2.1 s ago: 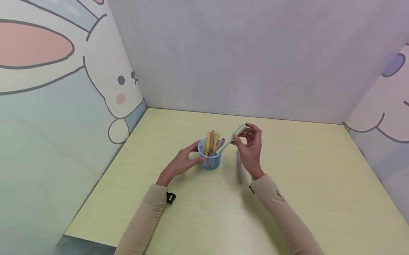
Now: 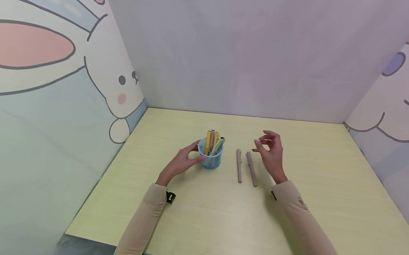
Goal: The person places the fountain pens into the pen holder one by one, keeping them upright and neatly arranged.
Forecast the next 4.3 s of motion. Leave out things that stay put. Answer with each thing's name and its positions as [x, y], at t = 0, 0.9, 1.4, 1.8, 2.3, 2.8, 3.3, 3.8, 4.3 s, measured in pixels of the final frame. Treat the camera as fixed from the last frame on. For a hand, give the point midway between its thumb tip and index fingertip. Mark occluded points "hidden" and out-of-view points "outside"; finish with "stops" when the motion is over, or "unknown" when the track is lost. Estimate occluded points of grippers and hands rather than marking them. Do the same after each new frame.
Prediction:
right hand: [261, 137] [264, 141] [262, 144] [260, 148] [257, 151] [254, 154] [252, 155] [251, 157] [249, 158]

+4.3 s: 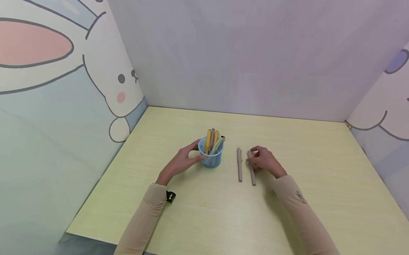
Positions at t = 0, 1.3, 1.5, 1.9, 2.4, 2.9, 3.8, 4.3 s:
mauve gray fountain pen: [252, 168] [252, 168] [252, 167] [250, 158] [249, 149] [245, 142] [237, 139] [229, 138]
right hand: [250, 157] [252, 157] [252, 155] [252, 147] [252, 139] [250, 133] [245, 131] [238, 130]

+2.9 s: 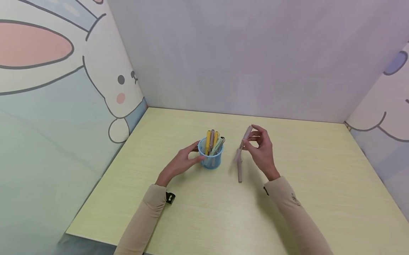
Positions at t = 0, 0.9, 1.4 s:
mauve gray fountain pen: [243, 143] [236, 140] [228, 139]
right hand: [249, 134] [244, 132] [237, 131]

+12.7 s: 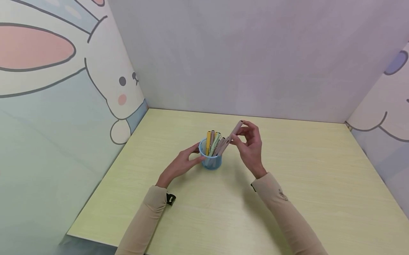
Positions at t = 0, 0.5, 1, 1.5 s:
right hand: [237, 129] [236, 131] [233, 132] [230, 134]

